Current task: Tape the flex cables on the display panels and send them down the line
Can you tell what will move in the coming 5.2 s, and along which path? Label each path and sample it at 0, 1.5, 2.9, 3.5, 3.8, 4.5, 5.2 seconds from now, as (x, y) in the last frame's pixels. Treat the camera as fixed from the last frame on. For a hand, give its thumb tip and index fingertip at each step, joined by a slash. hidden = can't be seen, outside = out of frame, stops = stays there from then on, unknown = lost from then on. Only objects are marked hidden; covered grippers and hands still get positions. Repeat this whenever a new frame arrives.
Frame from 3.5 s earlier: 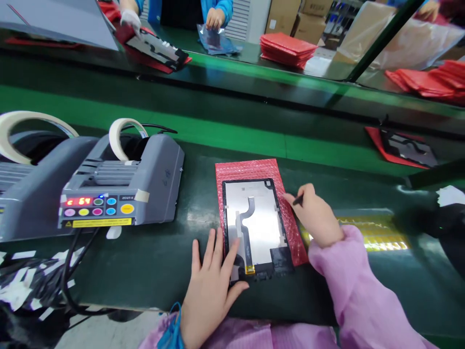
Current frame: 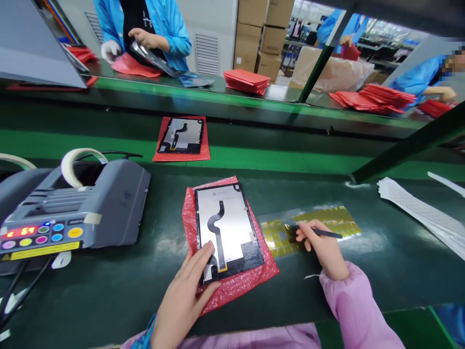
black tweezers: (318, 232) (264, 268) (264, 272) (260, 295) (260, 293) (245, 312) (274, 288)
white tape strip: (62, 260) (62, 260) (62, 260) (62, 260) (59, 267) (198, 282) (217, 288)
small yellow tape piece: (288, 228) (223, 269) (226, 268) (223, 272) stops
left hand: (214, 278)/(213, 246) (215, 281)/(218, 279) (216, 282)/(228, 272) (60, 287)/(89, 274) (52, 274)/(58, 271) (193, 287)/(196, 299) (213, 310)/(221, 306)
right hand: (298, 222)/(302, 232) (244, 262)/(252, 272) (241, 262)/(247, 270) (242, 293)/(236, 294) (244, 284)/(238, 284) (223, 303)/(227, 297) (250, 283)/(258, 278)

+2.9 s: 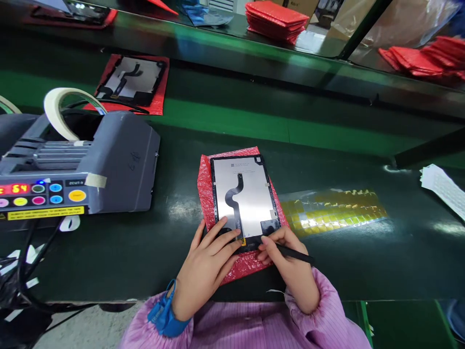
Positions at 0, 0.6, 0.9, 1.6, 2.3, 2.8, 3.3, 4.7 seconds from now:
display panel with flex cable: (245, 202) (245, 207) (245, 207) (245, 207) (245, 207) (245, 207) (237, 203) (259, 83)
red bubble wrap bag: (242, 213) (242, 213) (242, 213) (242, 213) (242, 213) (242, 213) (242, 213) (240, 95)
black tweezers: (286, 251) (279, 271) (280, 270) (276, 296) (313, 278) (258, 210) (246, 192) hidden
white tape strip: (70, 224) (70, 224) (60, 230) (220, 258) (238, 264) (231, 221) (227, 204) hidden
left hand: (232, 253)/(244, 245) (65, 252)/(99, 237) (50, 239)/(62, 233) (216, 265)/(217, 274) (235, 285)/(243, 281) (192, 236)/(199, 224) (214, 233)/(232, 222) unknown
right hand: (262, 239)/(266, 246) (259, 267)/(254, 267) (262, 260)/(256, 259) (249, 283)/(256, 279) (284, 269)/(291, 262) (231, 219)/(252, 212) (223, 197)/(239, 194) (262, 103)/(270, 105)

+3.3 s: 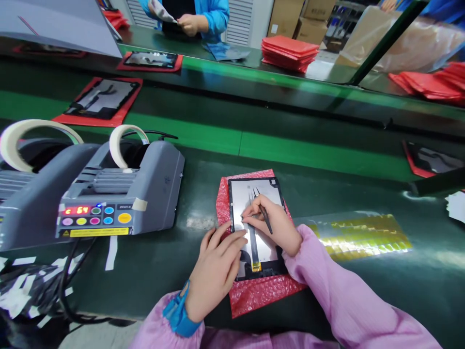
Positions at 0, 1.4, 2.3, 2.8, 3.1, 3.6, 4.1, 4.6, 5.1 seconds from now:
display panel with flex cable: (259, 227) (280, 118) (276, 112) stops
display panel with flex cable: (437, 160) (437, 160) (367, 152) (288, 232) (283, 229) (277, 224) (272, 220) (254, 218) (259, 221)
red bubble wrap bag: (259, 241) (261, 125) (247, 119) stops
red bubble wrap bag: (432, 161) (432, 161) (376, 158) (296, 225) (256, 227) stops
black tweezers: (264, 214) hidden (339, 181) (338, 278) (369, 245) (355, 234) (350, 234) (351, 233) (357, 236)
right hand: (243, 218)/(258, 216) (278, 128)/(286, 130) (348, 177)/(338, 170) (324, 263)/(321, 270) (360, 232)/(340, 230) (337, 224)/(339, 232) (330, 222)/(335, 230) (331, 222)/(335, 231) (334, 223)/(340, 233)

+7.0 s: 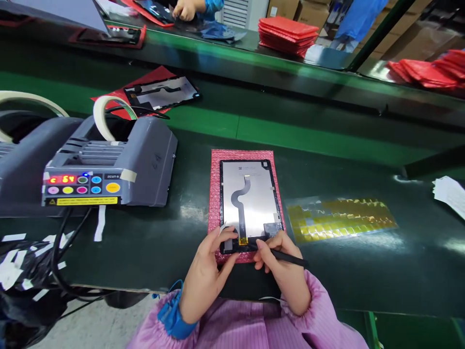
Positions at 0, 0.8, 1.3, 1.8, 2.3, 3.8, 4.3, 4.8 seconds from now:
display panel with flex cable: (250, 205) (250, 205) (250, 205) (250, 205) (246, 205) (260, 102) (217, 92) (217, 92)
display panel with flex cable: hidden hidden hidden hidden hidden (407, 138) (407, 138) (396, 137)
red bubble wrap bag: (246, 205) (246, 205) (246, 205) (246, 205) (246, 205) (249, 126) (205, 95) (205, 95)
black tweezers: (280, 255) (279, 256) (309, 259) (271, 201) (251, 194) (286, 107) (343, 141) (358, 137)
white tape strip: (225, 229) (236, 235) (235, 240) (238, 209) (232, 200) hidden hidden hidden
left hand: (231, 250)/(233, 234) (232, 252)/(238, 233) (226, 257)/(239, 241) (218, 236)/(230, 217) (227, 228)/(236, 213) (226, 240)/(232, 218) unknown
right hand: (257, 241)/(266, 256) (254, 243)/(265, 257) (283, 245)/(281, 244) (240, 203)/(263, 204) (229, 193)/(245, 195) (271, 102)/(275, 100) (344, 129)/(349, 126) (360, 134)/(360, 134)

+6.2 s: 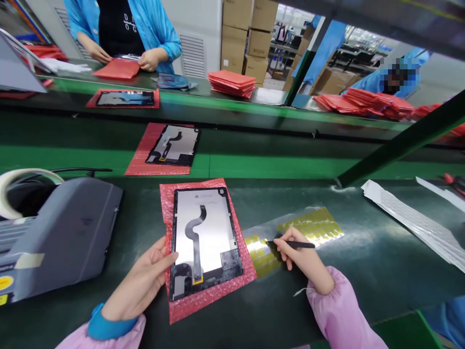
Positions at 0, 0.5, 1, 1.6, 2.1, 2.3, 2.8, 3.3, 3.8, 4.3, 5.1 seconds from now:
display panel with flex cable: (205, 240) (207, 238) (213, 240) (215, 236) stops
black tweezers: (293, 244) (296, 245) (247, 289) (242, 291) (242, 293) (243, 293) (243, 293) (243, 293) (254, 291) (258, 291) (245, 294)
white tape strip: outside outside outside outside outside outside outside outside outside outside (168, 299)
small yellow tape piece: (264, 241) (265, 242) (207, 284) (206, 282) (207, 282) (207, 282) (206, 281) (207, 281) (210, 281) (207, 283) (207, 283)
left hand: (187, 266)/(185, 234) (183, 263)/(167, 233) (185, 300)/(187, 272) (195, 307)/(204, 280) (195, 306)/(205, 283) (195, 305)/(205, 281) (196, 304)/(204, 281) (197, 305)/(208, 283) (205, 302)/(215, 281) (187, 315)/(211, 300) (148, 322)/(162, 315)
right hand: (274, 238)/(282, 247) (278, 238)/(285, 247) (220, 283)/(231, 291) (218, 284)/(228, 292) (218, 285)/(228, 293) (218, 285)/(229, 293) (218, 285)/(229, 293) (218, 285)/(228, 293) (229, 280)/(237, 284) (233, 277)/(243, 281) (216, 292)/(226, 285)

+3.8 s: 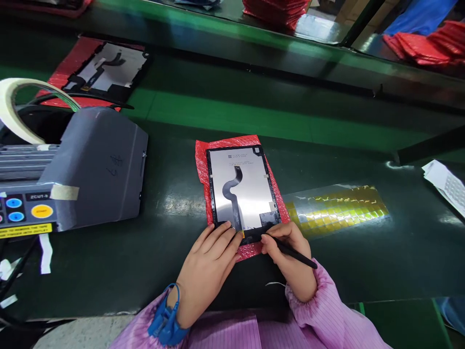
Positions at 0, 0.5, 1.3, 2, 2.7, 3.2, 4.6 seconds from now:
display panel with flex cable: (243, 193) (243, 193) (243, 193) (243, 193) (238, 198) (241, 185) (264, 80)
red bubble wrap bag: (242, 198) (242, 198) (242, 198) (242, 198) (242, 198) (238, 197) (260, 84)
black tweezers: (291, 251) (298, 253) (292, 256) (247, 182) (244, 168) (273, 164) (354, 203)
white tape strip: (46, 253) (46, 253) (204, 248) (223, 198) (228, 195) hidden hidden
left hand: (237, 252)/(244, 235) (221, 260)/(244, 252) (192, 265)/(200, 259) (209, 232)/(222, 226) (219, 221)/(226, 205) (218, 234)/(221, 207) (277, 264)/(296, 245)
right hand: (262, 237)/(271, 242) (270, 236)/(279, 241) (260, 249)/(267, 243) (219, 194)/(239, 183) (230, 161)/(247, 158) (255, 164)/(274, 160) (334, 196)/(330, 200)

